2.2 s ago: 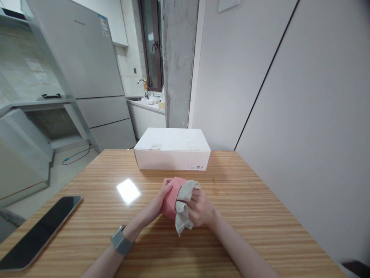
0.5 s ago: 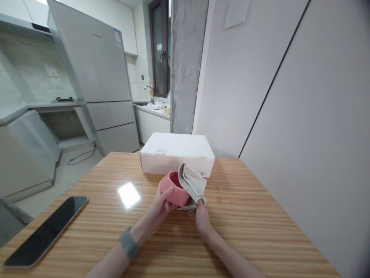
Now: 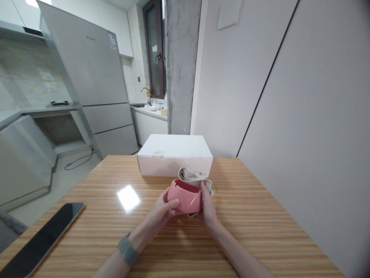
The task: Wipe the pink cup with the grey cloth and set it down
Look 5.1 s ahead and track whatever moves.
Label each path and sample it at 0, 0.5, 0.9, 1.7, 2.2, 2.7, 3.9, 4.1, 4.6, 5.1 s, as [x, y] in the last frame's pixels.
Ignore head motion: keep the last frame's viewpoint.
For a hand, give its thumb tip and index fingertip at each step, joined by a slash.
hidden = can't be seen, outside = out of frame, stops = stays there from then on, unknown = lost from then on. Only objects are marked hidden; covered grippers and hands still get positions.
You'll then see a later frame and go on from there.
pink cup: [185, 197] [182, 193] [189, 198] [181, 194] [185, 212] [181, 196] [189, 201] [189, 209] [181, 192] [179, 194]
grey cloth: [197, 179] [198, 181] [200, 179] [195, 180] [191, 186] [195, 181] [199, 179] [194, 182] [196, 178] [198, 185]
left hand: [180, 200]/[181, 183] [187, 207]/[174, 179] [179, 192]/[176, 183] [178, 194]/[174, 178] [176, 194]/[183, 197] unknown

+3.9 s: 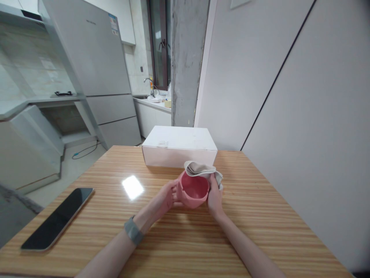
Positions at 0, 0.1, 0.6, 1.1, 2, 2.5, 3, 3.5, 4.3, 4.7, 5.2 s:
pink cup: [194, 190] [193, 198] [186, 182] [184, 184] [185, 178] [188, 182] [181, 175] [184, 177] [192, 185] [219, 186] [244, 185]
grey cloth: [203, 170] [198, 173] [201, 169] [203, 176] [204, 175] [205, 182] [193, 197] [203, 184] [252, 228] [261, 232] [269, 230]
left hand: [181, 183]/[186, 186] [181, 186]/[184, 191] [179, 182]/[180, 181] [176, 180]/[180, 171] [184, 184]/[177, 167] [189, 204]/[178, 165] [184, 189]/[170, 161] [187, 194]/[174, 163] [190, 190]/[183, 171] [222, 195]/[211, 171] [251, 198]/[236, 171]
right hand: [209, 172]/[202, 173] [205, 171]/[200, 174] [202, 177]/[196, 174] [208, 170]/[200, 169] [206, 172]/[198, 168] [202, 172]/[191, 172] [196, 174]/[183, 177] [204, 171]/[194, 167] [250, 200]/[241, 198] [267, 224]/[264, 192] [272, 222]/[264, 197]

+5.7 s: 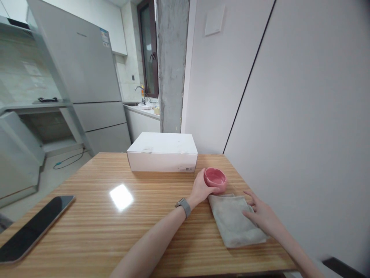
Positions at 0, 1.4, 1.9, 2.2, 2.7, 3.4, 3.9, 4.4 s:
left hand: [221, 191]/[208, 168] [160, 226]/[160, 234] [160, 226]/[160, 235] [160, 227]/[160, 236] [159, 227]/[160, 236] [159, 229]/[160, 238] stops
right hand: [246, 209]/[243, 192] [171, 229]/[167, 239] stops

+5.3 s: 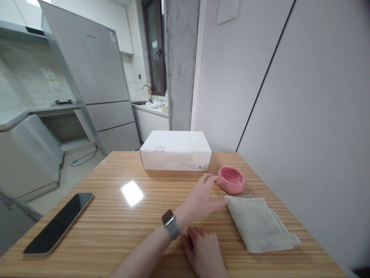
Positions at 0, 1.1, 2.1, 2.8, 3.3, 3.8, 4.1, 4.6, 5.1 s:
pink cup: [231, 180] [152, 174] hidden [142, 177] stops
grey cloth: [260, 224] [260, 224] [262, 227] [170, 228] [121, 228] [115, 231] stops
left hand: [227, 203]/[223, 179] [157, 182]/[146, 165] unknown
right hand: [188, 233]/[187, 242] [187, 228]/[188, 240] [252, 256]/[254, 237] [185, 264]/[179, 251] [214, 246]/[211, 236] [191, 228]/[190, 239] [190, 230]/[190, 240] [190, 231]/[190, 241] [190, 232]/[189, 243]

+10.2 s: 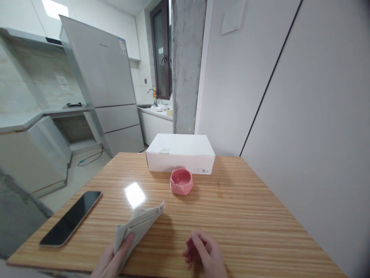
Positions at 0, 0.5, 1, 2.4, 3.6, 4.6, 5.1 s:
pink cup: [182, 182] [182, 182] hidden [170, 195] [181, 187] [181, 191] [178, 199]
grey cloth: [136, 229] [205, 234] [224, 186] [186, 187] [194, 184] [193, 191] [190, 196]
left hand: [123, 247]/[133, 230] outside/[225, 250] unknown
right hand: [192, 232]/[187, 241] [215, 220]/[201, 222] [226, 179]/[223, 178] [187, 210]/[178, 188] [187, 199]/[182, 191] [187, 206]/[183, 198] [186, 211]/[181, 205]

